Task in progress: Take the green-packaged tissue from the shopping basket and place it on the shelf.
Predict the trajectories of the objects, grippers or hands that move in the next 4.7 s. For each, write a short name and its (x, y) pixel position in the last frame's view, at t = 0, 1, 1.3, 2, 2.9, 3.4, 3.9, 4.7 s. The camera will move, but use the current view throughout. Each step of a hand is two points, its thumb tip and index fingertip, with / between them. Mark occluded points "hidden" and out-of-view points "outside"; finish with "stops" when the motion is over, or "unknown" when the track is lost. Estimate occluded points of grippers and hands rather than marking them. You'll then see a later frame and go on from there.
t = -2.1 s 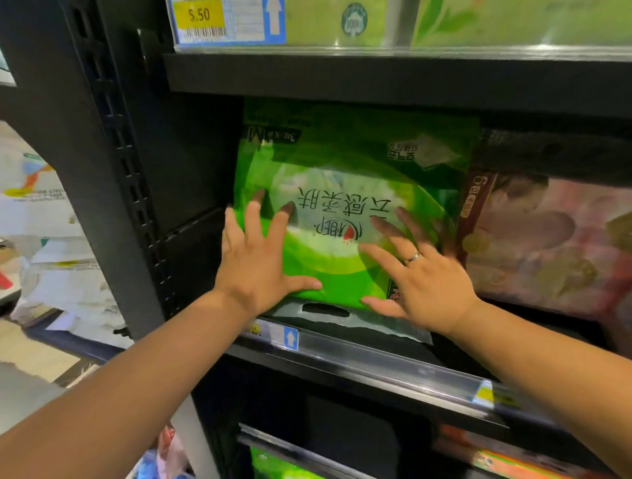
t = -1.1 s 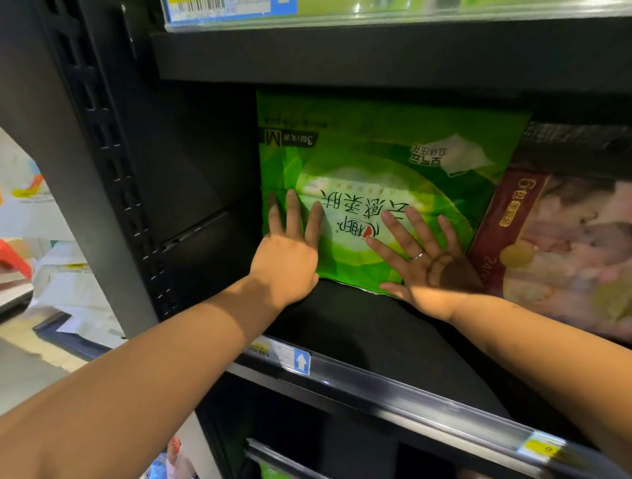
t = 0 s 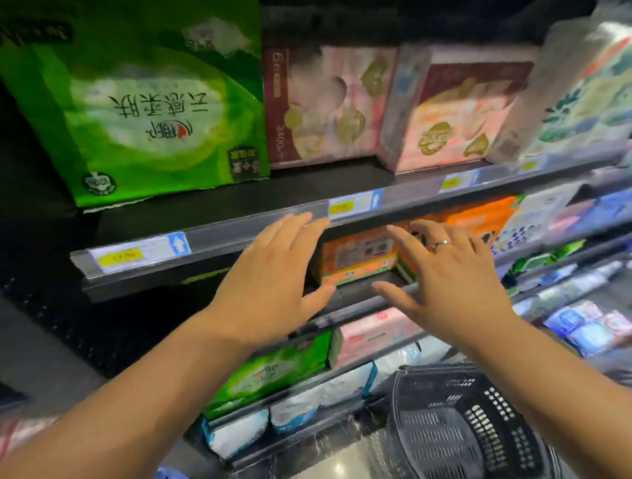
left hand: (339, 289)/(329, 219) outside outside outside outside outside outside outside
right hand: (383, 281)/(399, 236) outside outside outside outside outside outside outside

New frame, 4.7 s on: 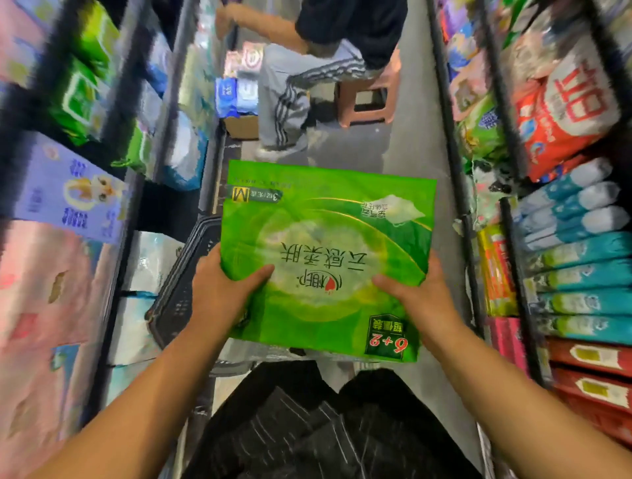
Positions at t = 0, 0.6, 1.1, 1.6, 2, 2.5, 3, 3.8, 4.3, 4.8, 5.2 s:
green tissue pack with oval logo: (326, 259) (82, 469) outside hidden hidden hidden hidden hidden hidden hidden hidden
left hand: (275, 263)/(240, 244) outside unknown
right hand: (368, 274)/(404, 238) (141, 478)/(175, 316) outside unknown

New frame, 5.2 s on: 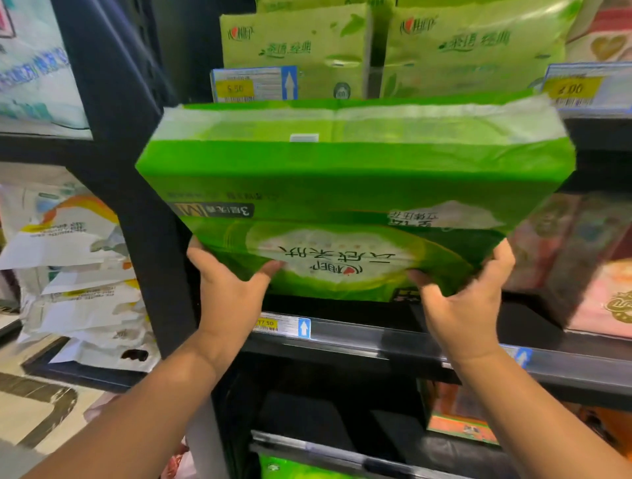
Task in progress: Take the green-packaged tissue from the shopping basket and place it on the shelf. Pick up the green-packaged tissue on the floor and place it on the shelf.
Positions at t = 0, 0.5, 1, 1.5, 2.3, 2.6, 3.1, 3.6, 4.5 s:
green tissue pack with oval logo: (351, 212) (335, 234) (336, 226) (331, 226) (334, 227) (338, 227) (314, 250) hidden hidden
left hand: (279, 262)/(210, 234) (285, 258)/(215, 229) (304, 277)/(263, 208) (305, 281)/(279, 210) (311, 283)/(304, 213) (315, 298)/(299, 222) (129, 442)/(63, 354) unknown
right hand: (413, 269)/(481, 228) (385, 268)/(432, 230) (371, 276)/(418, 245) (373, 278)/(425, 234) (372, 293)/(374, 222) (352, 293)/(364, 234) (196, 394)/(205, 323) outside unknown

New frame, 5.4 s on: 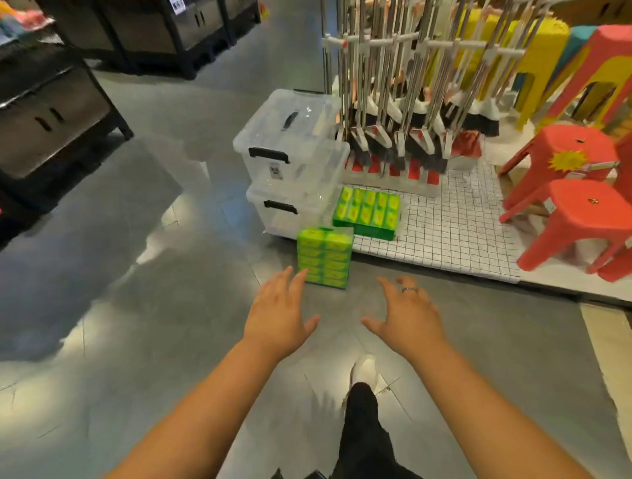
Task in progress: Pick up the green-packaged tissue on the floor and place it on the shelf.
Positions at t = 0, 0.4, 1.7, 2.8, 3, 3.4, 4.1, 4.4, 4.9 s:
yellow-green tissue multipack: (324, 258) (324, 258) (324, 261) (346, 234) (352, 242) (366, 307) outside hidden hidden
left hand: (320, 309)/(301, 261) (327, 223)/(319, 198) (320, 253)/(327, 233) (337, 188)/(342, 189) (340, 176)/(351, 190) (367, 226)/(378, 247) outside unknown
right hand: (360, 312)/(380, 271) (346, 220)/(358, 197) (334, 258)/(341, 242) (358, 237)/(382, 257) (376, 253)/(392, 287) (381, 323)/(392, 348) outside unknown

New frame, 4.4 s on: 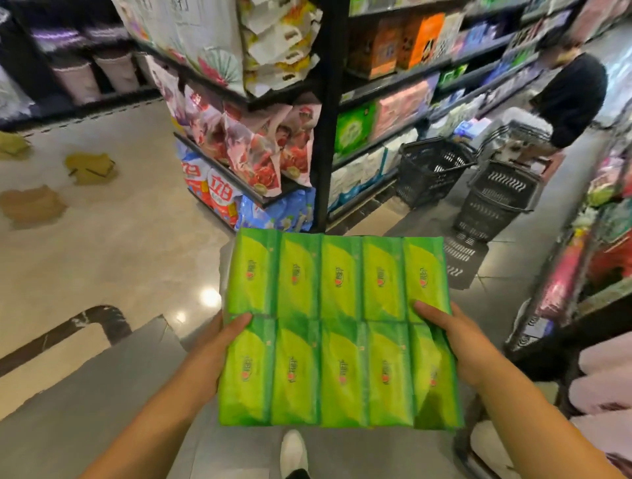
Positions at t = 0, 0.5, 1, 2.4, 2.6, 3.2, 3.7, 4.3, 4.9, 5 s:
yellow-green tissue multipack: (339, 326) (399, 189) (417, 120) (403, 32) (398, 31) (379, 51) (365, 47) (355, 57) (342, 66) (339, 67)
left hand: (254, 321)/(254, 303) (344, 173)/(336, 168) (370, 107)/(356, 116) (388, 60)/(366, 47) (384, 59)/(366, 43) (368, 70)/(352, 51) (359, 54)/(344, 45) (358, 75)/(339, 64) (351, 81)/(338, 73) (349, 81)/(336, 73)
right hand: (409, 314)/(411, 295) (464, 169)/(459, 177) (459, 97)/(458, 105) (430, 30)/(421, 11) (424, 28)/(417, 8) (397, 51)/(396, 34) (383, 45)/(379, 42) (370, 55)/(373, 48) (367, 77)/(365, 71) (364, 85)/(357, 77)

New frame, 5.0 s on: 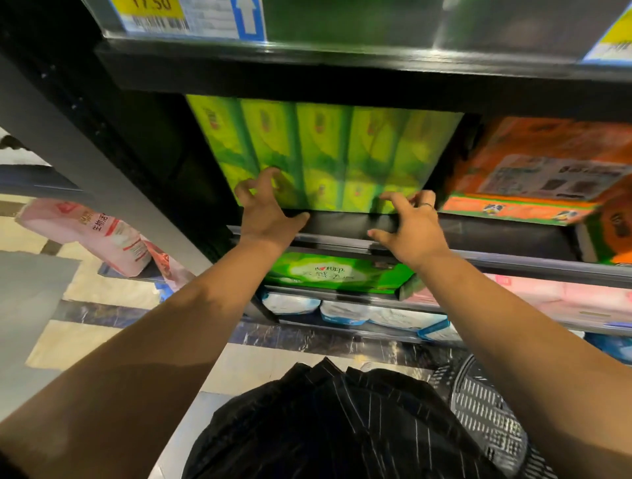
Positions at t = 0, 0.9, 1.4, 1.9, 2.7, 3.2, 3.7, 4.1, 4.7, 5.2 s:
yellow-green tissue multipack: (322, 156) (327, 128) (328, 139) (328, 139) hidden hidden hidden hidden hidden hidden
left hand: (305, 210)/(278, 171) (308, 180)/(276, 129) (286, 208)/(270, 146) (287, 275)/(255, 222) outside unknown
right hand: (370, 233)/(382, 201) (360, 203)/(364, 155) (342, 214)/(354, 174) (337, 255)/(343, 201) outside outside outside outside outside outside

